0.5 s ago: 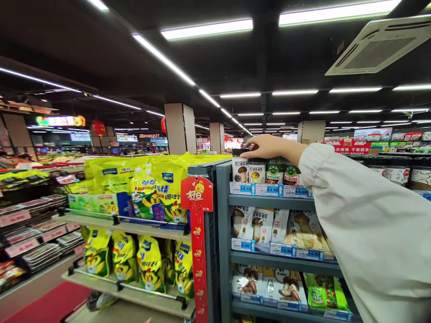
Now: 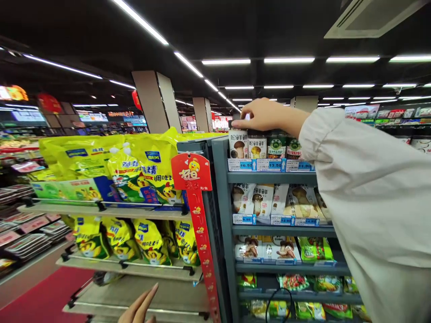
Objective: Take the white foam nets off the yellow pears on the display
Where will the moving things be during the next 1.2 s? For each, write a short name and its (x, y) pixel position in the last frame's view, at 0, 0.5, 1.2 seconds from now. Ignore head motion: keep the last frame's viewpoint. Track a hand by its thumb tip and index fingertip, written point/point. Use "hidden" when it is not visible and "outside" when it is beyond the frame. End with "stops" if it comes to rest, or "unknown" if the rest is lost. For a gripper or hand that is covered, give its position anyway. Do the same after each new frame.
right hand: (231, 125)/(244, 122) (380, 266)/(363, 253) (314, 248)/(321, 242)

